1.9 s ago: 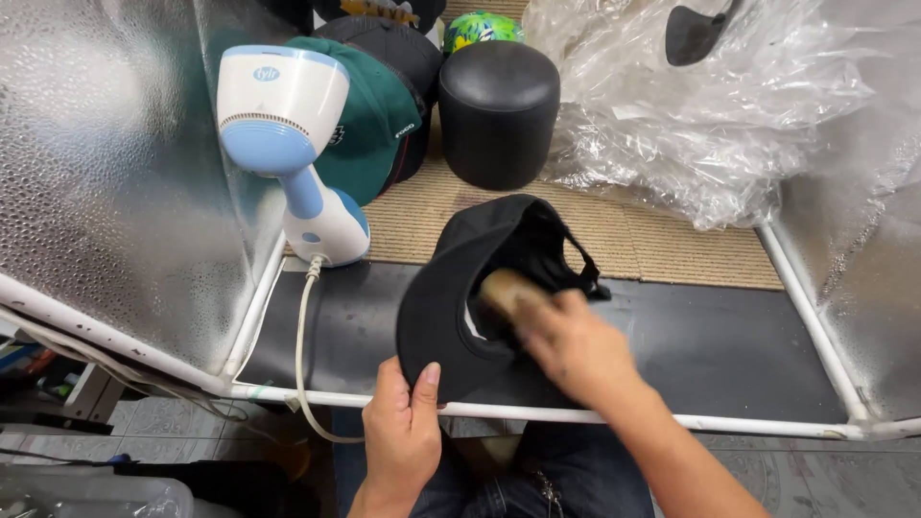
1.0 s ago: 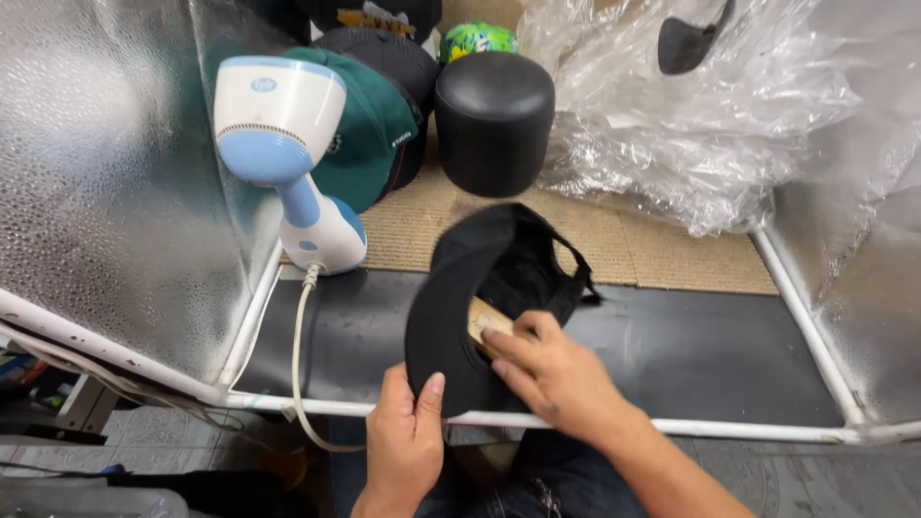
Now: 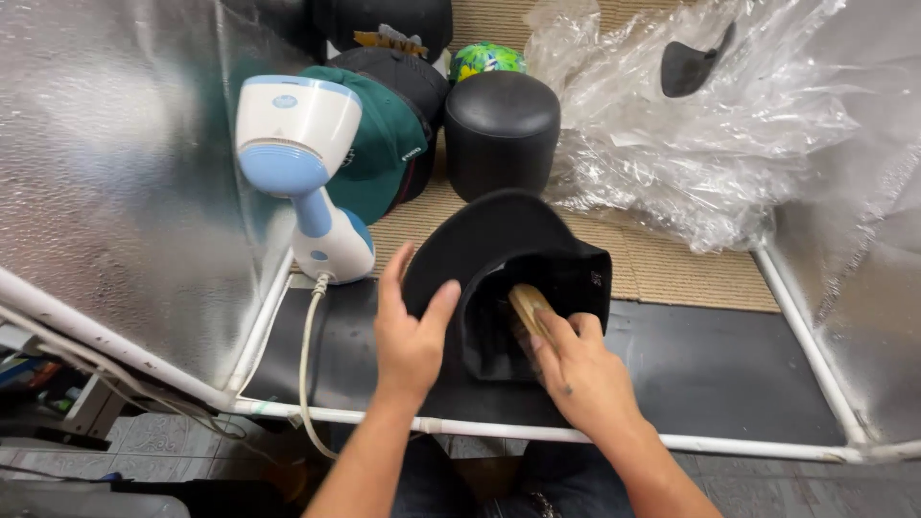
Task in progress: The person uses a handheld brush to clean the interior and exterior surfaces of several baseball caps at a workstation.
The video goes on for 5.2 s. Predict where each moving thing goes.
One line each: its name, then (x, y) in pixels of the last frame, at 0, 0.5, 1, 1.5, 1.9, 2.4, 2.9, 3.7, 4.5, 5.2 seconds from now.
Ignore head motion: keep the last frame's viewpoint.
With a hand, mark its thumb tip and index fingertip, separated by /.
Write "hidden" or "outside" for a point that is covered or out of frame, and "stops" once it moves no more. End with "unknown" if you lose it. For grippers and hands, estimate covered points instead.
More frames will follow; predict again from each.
black baseball cap with orange lettering: (511, 285) (518, 255) (530, 267) (537, 268) (537, 279) (521, 279) (521, 275) (533, 285) (530, 296) (533, 297)
wooden bristle brush: (535, 317) (564, 313) (511, 345) (518, 297) (496, 333) (515, 354) (518, 335) (534, 328) (569, 296) (571, 307)
left hand: (447, 286)/(406, 247) (460, 236)/(460, 209) (489, 224)/(490, 214) (517, 227)/(520, 227) (506, 245)/(509, 245) (497, 224)/(500, 216) (499, 229)/(496, 210) (530, 226)/(534, 204) (535, 235)/(543, 213) (535, 241)/(542, 220)
right hand: (539, 340)/(539, 313) (572, 348)/(571, 312) (524, 369)/(509, 345) (518, 333)/(521, 311) (501, 365)/(499, 343) (530, 369)/(516, 351) (522, 340)/(510, 317) (552, 353)/(532, 332) (569, 330)/(569, 302) (574, 344)/(576, 314)

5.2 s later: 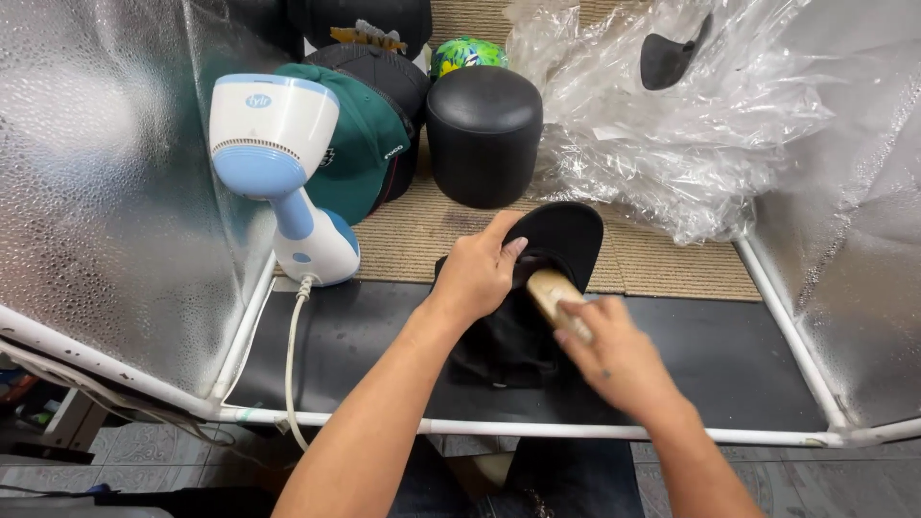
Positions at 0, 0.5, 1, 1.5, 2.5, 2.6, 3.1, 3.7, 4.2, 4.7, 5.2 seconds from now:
black baseball cap with orange lettering: (521, 295) (535, 280) (525, 281) (552, 259) (533, 285) (535, 276) (534, 281) (532, 281) (511, 260) (486, 308) (481, 292)
wooden bristle brush: (560, 304) (519, 322) (535, 317) (515, 342) (551, 283) (540, 282) (523, 359) (515, 343) (510, 293) (558, 259) (522, 318)
left hand: (522, 240)/(528, 218) (532, 228)/(540, 211) (519, 239)/(524, 218) (532, 194)/(540, 172) (533, 230)/(541, 211) (531, 225)/(539, 207) (523, 224)/(527, 205) (509, 226)/(519, 211) (450, 268)/(440, 245) (441, 347)/(424, 312) (461, 362)/(444, 323)
right hand: (563, 341)/(565, 311) (517, 354)/(520, 331) (545, 347)/(533, 318) (517, 383)/(522, 367) (553, 310)/(547, 284) (533, 314)/(531, 286) (528, 384)/(517, 365) (519, 373)/(509, 359) (521, 324)/(519, 300) (567, 259)/(562, 239) (535, 320)/(514, 284)

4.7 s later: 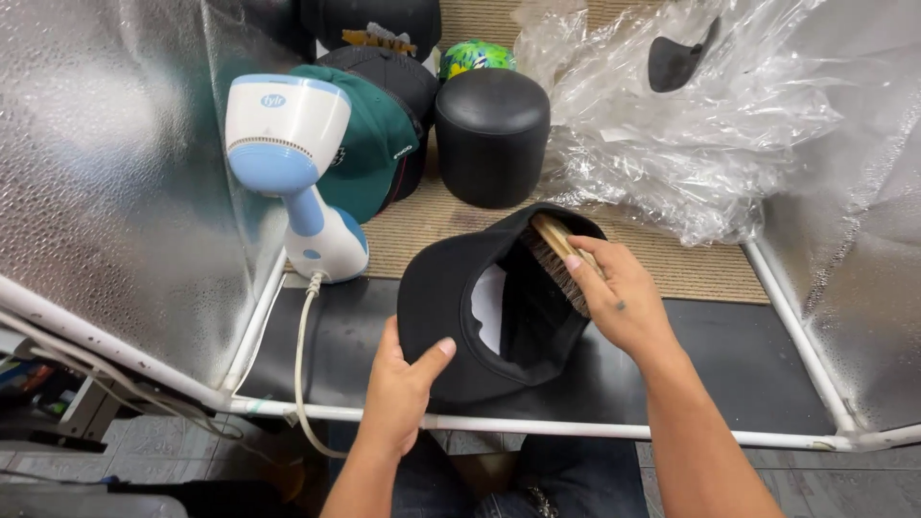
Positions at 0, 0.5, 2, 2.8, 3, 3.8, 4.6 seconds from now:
black baseball cap with orange lettering: (492, 305) (488, 290) (497, 311) (493, 316) (492, 311) (481, 316) (512, 298)
wooden bristle brush: (564, 259) (528, 316) (540, 279) (507, 316) (517, 308) (571, 276) (515, 311)
left hand: (448, 343)/(432, 309) (467, 359)/(451, 320) (452, 351)/(445, 322) (439, 361)/(424, 339) (439, 355)/(431, 341) (435, 364)/(420, 327) (463, 334)/(462, 325)
right hand: (573, 258)/(569, 239) (541, 318)/(520, 283) (538, 305)/(544, 284) (516, 348)/(521, 334) (523, 346)/(521, 331) (570, 291)/(581, 287) (515, 320)/(496, 290)

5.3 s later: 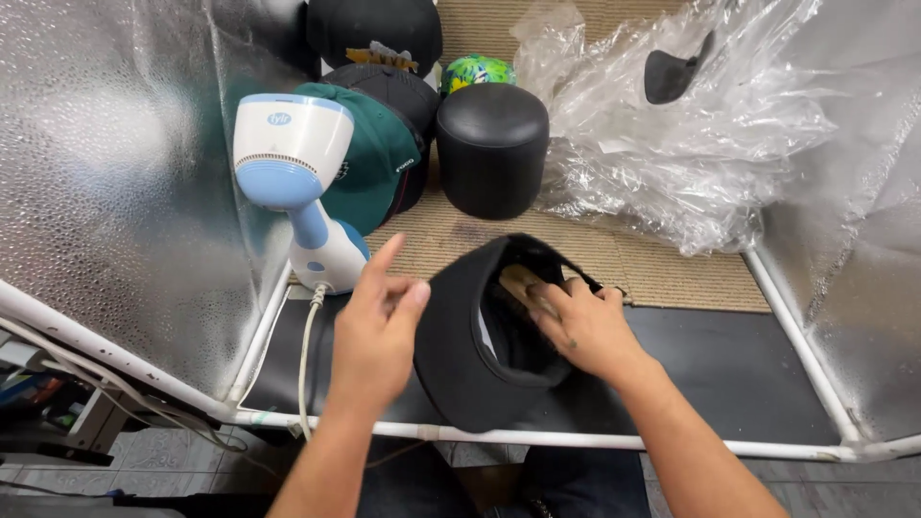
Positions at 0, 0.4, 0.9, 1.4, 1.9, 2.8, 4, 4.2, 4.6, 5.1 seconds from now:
black baseball cap with orange lettering: (497, 328) (488, 327) (501, 317) (536, 290) (536, 297) (549, 289) (538, 305) stops
wooden bristle brush: (530, 292) (537, 289) (507, 356) (487, 302) (477, 287) (474, 332) (500, 257) (504, 261) (511, 258) (551, 224)
left hand: (419, 289)/(400, 236) (428, 353)/(427, 329) (431, 338)/(432, 320) (468, 324)/(463, 294) (462, 328)/(459, 310) (477, 340)/(481, 323) (470, 334)/(465, 306) (474, 337)/(472, 311) stops
right hand: (538, 314)/(531, 292) (543, 309)/(551, 305) (516, 385)/(508, 362) (511, 357)/(495, 310) (498, 324)/(474, 269) (488, 365)/(468, 305) (501, 302)/(515, 251) (510, 295)/(517, 250) (513, 292)/(526, 253) (544, 253)/(574, 220)

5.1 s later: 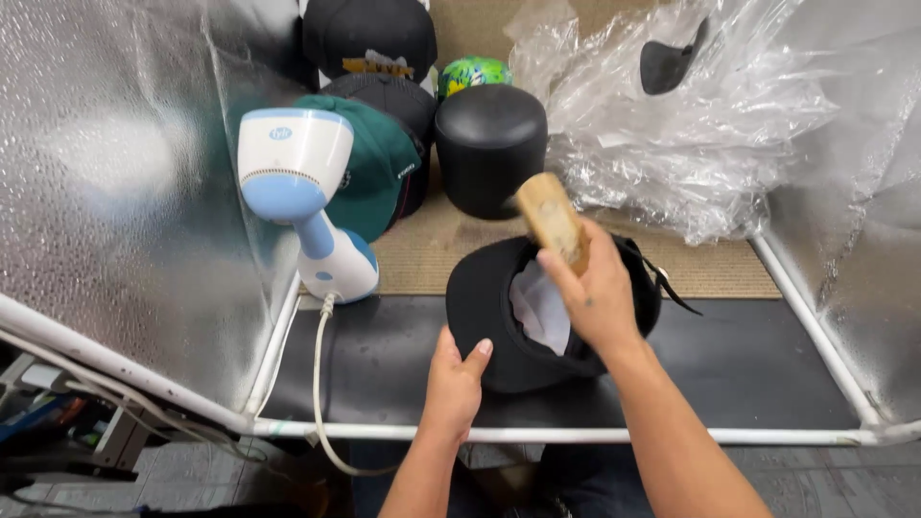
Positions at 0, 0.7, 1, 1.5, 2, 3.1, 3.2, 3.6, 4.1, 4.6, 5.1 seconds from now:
black baseball cap with orange lettering: (547, 309) (546, 307) (550, 303) (547, 303) (535, 296) (519, 294) (514, 291) (505, 291) (501, 293) (511, 302) (502, 307)
wooden bristle brush: (553, 224) (535, 235) (499, 289) (540, 247) (489, 348) (515, 359) (523, 350) (561, 314) (549, 316) (548, 304) (567, 273)
left hand: (485, 340)/(475, 309) (485, 343)/(479, 314) (485, 343)/(482, 319) (485, 343)/(478, 319) (458, 334)/(462, 320) (451, 324)/(462, 312) (443, 323)/(454, 308) (441, 333)/(450, 314) (441, 335)/(451, 325) (471, 348)/(465, 330) (445, 337)/(445, 308)
right hand: (547, 254)/(575, 219) (533, 267)/(557, 229) (510, 323)/(513, 274) (540, 283)/(563, 242) (502, 380)/(495, 325) (536, 399)/(520, 368) (543, 385)/(527, 350) (574, 351)/(563, 317) (559, 362)/(557, 335) (562, 301)/(553, 284) (571, 305)/(575, 275)

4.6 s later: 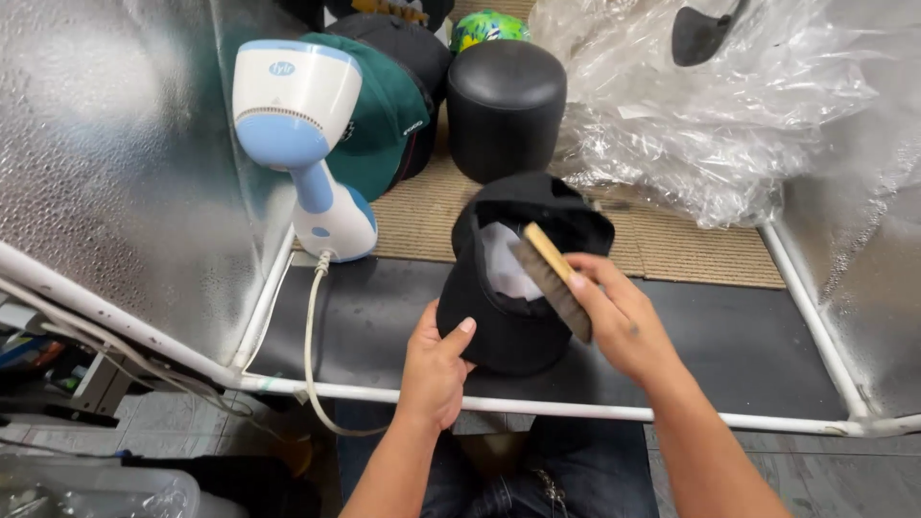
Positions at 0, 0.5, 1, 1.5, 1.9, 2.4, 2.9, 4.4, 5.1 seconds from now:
black baseball cap with orange lettering: (518, 273) (509, 278) (520, 281) (508, 276) (511, 270) (512, 259) (510, 282) (472, 262) (501, 289)
wooden bristle brush: (555, 278) (577, 248) (584, 262) (576, 256) (571, 248) (517, 327) (531, 271) (629, 210) (609, 279)
left hand: (472, 317)/(468, 298) (448, 303)/(449, 274) (484, 330)/(428, 279) (443, 292)/(433, 268) (448, 267)/(440, 241) (473, 210)/(479, 169) (501, 217)/(523, 193) (395, 276)/(388, 245) (513, 383)/(506, 342)
right hand: (571, 276)/(562, 257) (578, 280)/(584, 250) (586, 271)/(585, 257) (578, 283)/(582, 264) (573, 277)/(572, 247) (536, 347)/(529, 323) (543, 304)/(535, 281) (648, 217)/(651, 203) (609, 232)/(605, 227)

